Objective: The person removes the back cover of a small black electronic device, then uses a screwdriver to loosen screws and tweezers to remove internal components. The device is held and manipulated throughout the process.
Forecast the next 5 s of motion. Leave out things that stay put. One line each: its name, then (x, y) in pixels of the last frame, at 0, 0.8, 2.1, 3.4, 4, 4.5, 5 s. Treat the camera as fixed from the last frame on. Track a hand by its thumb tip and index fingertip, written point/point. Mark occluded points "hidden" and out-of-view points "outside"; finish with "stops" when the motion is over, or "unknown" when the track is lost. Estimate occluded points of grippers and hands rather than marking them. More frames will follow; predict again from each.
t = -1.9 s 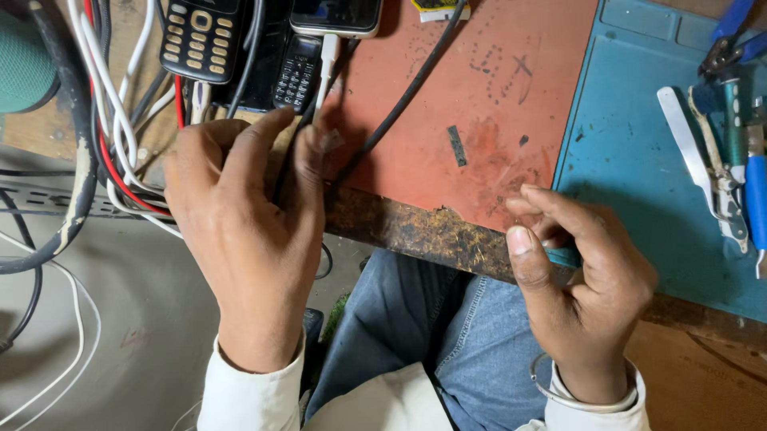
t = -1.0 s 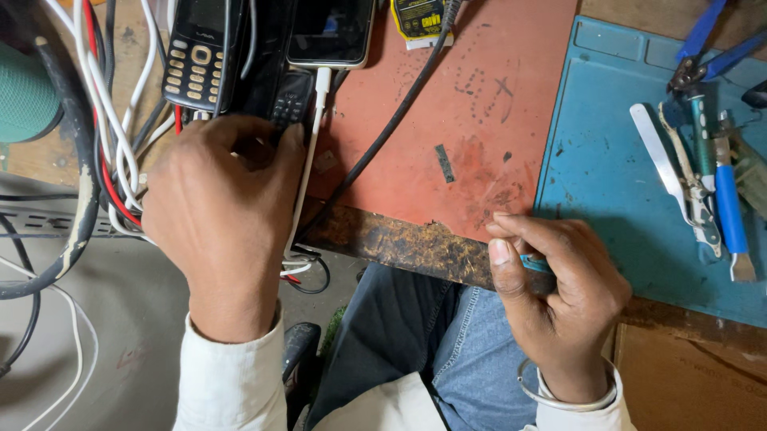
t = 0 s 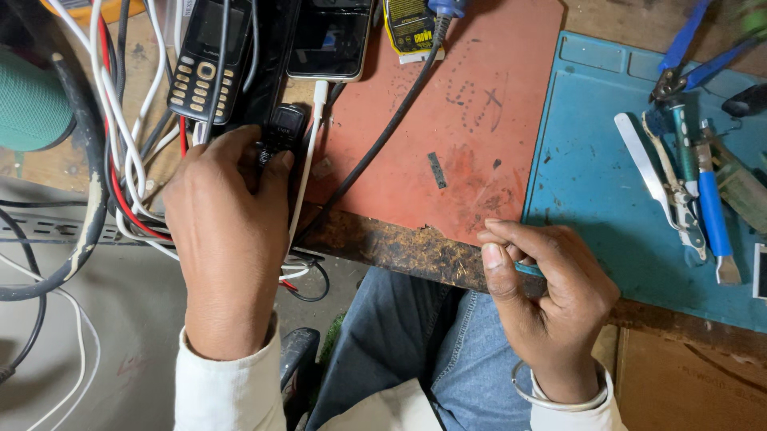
small black mini phone: (280, 135) (417, 160) (400, 195) (412, 194) (411, 194) (408, 192) (408, 188)
left hand: (282, 158)/(252, 132) (411, 184)/(413, 144) (395, 216)/(381, 146) (433, 227)/(420, 153) (426, 220)/(413, 156) (423, 225)/(416, 153) (424, 216)/(412, 150)
right hand: (487, 242)/(496, 220) (488, 241)/(494, 222) (472, 242)/(478, 215) (441, 233)/(445, 191) (440, 246)/(443, 196) (445, 231)/(448, 186) (437, 240)/(443, 195)

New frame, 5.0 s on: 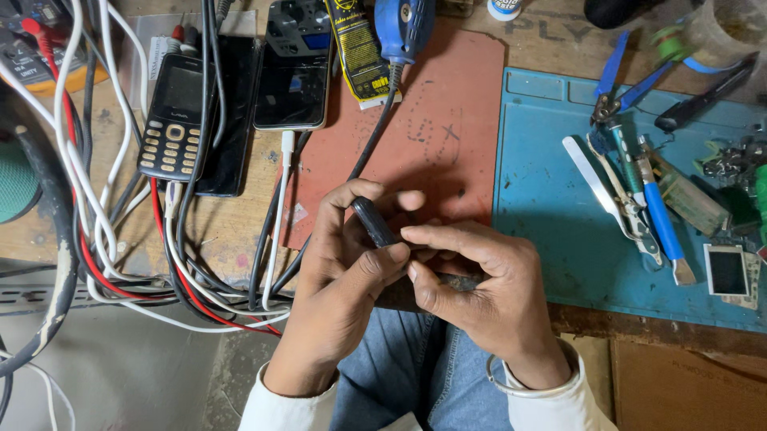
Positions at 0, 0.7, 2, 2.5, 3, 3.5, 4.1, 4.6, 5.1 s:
small black mini phone: (376, 226) (380, 229) (359, 246) (348, 243) (298, 248) (345, 211) (364, 227) (383, 232) (386, 229)
black phone back cover: hidden hidden (405, 226) (419, 191) (412, 194) (418, 195) (421, 186) stops
red phone battery: hidden hidden (363, 248) (351, 245) (294, 249) (341, 207) (367, 228) (387, 236) (389, 235)
left hand: (395, 252)/(378, 189) (402, 256)/(384, 194) (311, 241)/(364, 164) (304, 223)/(349, 174) (257, 238)/(272, 208) (328, 209)/(348, 180) (338, 230)/(337, 169) (349, 219)/(374, 177) (353, 217)/(379, 180)
right hand: (412, 272)/(413, 228) (415, 275)/(412, 223) (441, 236)/(457, 200) (435, 221)/(458, 184) (431, 227)/(446, 196) (428, 232)/(443, 203) (387, 292)/(412, 224) (395, 279)/(398, 210) (398, 274)/(419, 227)

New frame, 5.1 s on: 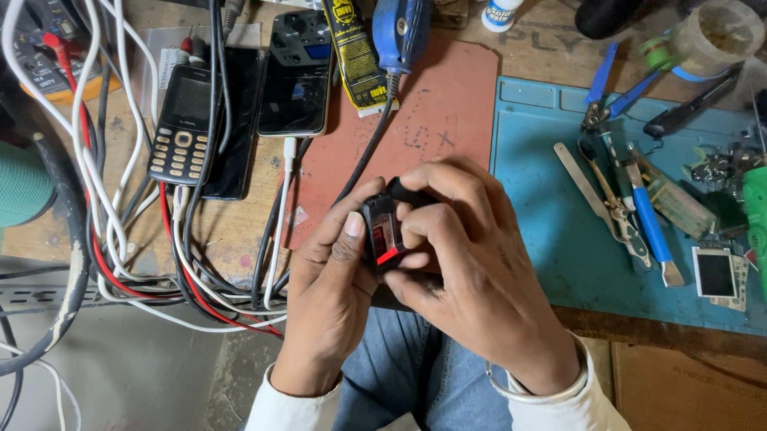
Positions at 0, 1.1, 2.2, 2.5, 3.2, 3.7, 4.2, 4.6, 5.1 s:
small black mini phone: (382, 231) (363, 235) (366, 234) (367, 234) (388, 250) (391, 237) (372, 225) (388, 221) (385, 232)
red phone battery: (386, 237) (426, 209) (450, 189) stops
left hand: (351, 220)/(376, 185) (328, 221)/(355, 183) (330, 218)/(359, 176) (330, 217)/(354, 180) (374, 227)/(390, 218) (389, 254)/(343, 207) (370, 242)/(356, 201) (384, 237)/(375, 207) (402, 253)/(377, 207)
right hand: (394, 274)/(413, 229) (428, 230)/(434, 187) (434, 216)/(443, 197) (429, 225)/(442, 203) (413, 263)/(413, 220) (422, 262)/(424, 233) (408, 257)/(408, 222) (450, 3)/outside outside

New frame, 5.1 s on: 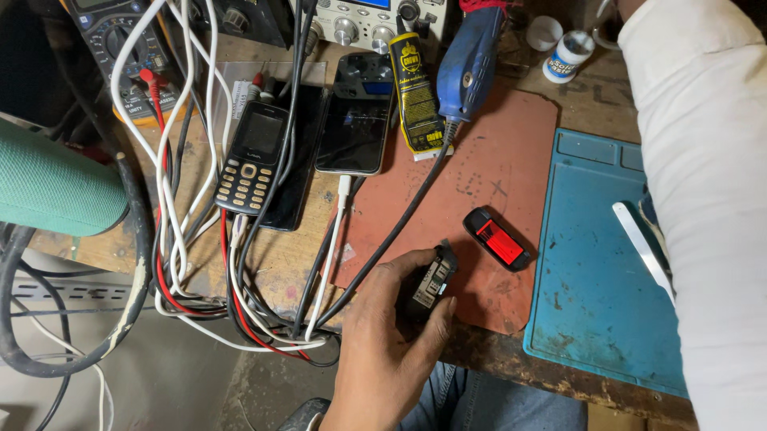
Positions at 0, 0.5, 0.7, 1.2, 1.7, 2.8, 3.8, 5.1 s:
small black mini phone: (431, 283) (433, 282) (431, 284) (431, 288) (426, 288) (432, 292) (439, 280) (447, 276)
green precision screwdriver: (681, 237) (681, 237) (681, 237) (681, 237) (685, 242) (707, 252) (536, 260) (515, 273)
left hand: (448, 305)/(426, 256) (446, 306)/(428, 256) (446, 308)/(429, 258) (439, 310)/(427, 266) (426, 311)/(419, 262) (420, 317)/(401, 256) (479, 349)/(455, 298) (507, 376)/(455, 317)

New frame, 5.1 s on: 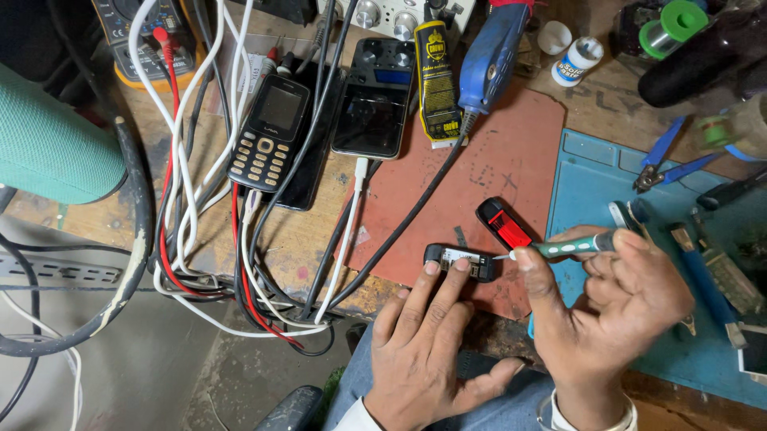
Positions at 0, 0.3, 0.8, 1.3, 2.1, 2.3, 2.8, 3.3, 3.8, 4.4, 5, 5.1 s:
small black mini phone: (459, 262) (459, 263) (461, 263) (458, 264) (442, 266) (440, 264) (428, 261) (439, 257) (418, 248) (447, 258) stops
green precision screwdriver: (569, 247) (590, 242) (575, 252) (596, 251) (587, 259) (574, 268) (533, 272) (542, 267) (503, 273) (580, 273) (594, 283) (586, 281)
left hand: (514, 358)/(465, 302) (515, 358)/(465, 298) (514, 358)/(467, 298) (513, 359)/(462, 298) (470, 321)/(435, 271) (471, 303)/(436, 266) (443, 299)/(413, 219) (452, 294)/(411, 218) (435, 295)/(399, 214) (460, 295)/(416, 213) (467, 295)/(420, 214) (467, 296)/(419, 214)
right hand: (530, 256)/(618, 230) (534, 255)/(631, 221) (524, 259)/(616, 235) (531, 254)/(624, 224) (515, 268)/(603, 239) (512, 273)/(602, 248) (500, 285)/(577, 252) (498, 277)/(575, 248) (486, 293)/(562, 266) (518, 281)/(611, 241) (523, 282)/(621, 244) (515, 286)/(610, 248)

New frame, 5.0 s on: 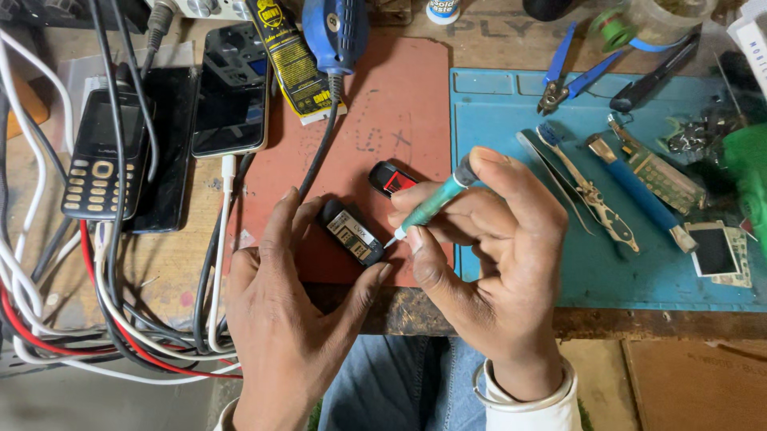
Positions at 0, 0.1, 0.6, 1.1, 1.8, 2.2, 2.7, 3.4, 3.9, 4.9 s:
green precision screwdriver: (433, 204) (430, 205) (414, 217) (443, 199) (389, 227) (371, 242) (363, 245) (386, 223) (384, 222) (380, 227)
left hand: (383, 270)/(285, 190) (381, 270)/(285, 190) (382, 270)/(286, 185) (378, 274)/(289, 182) (379, 274)/(287, 180) (372, 273)/(295, 184) (372, 274)/(348, 222) (405, 259)/(247, 249) (393, 250)/(269, 232) (395, 255)/(244, 246)
right hand: (414, 235)/(487, 153) (405, 242)/(473, 161) (394, 245)/(446, 173) (422, 227)/(509, 160) (378, 260)/(417, 181) (370, 268)/(399, 212) (356, 264)/(377, 209) (367, 247)/(419, 184) (382, 239)/(423, 172) (372, 248)/(411, 175)

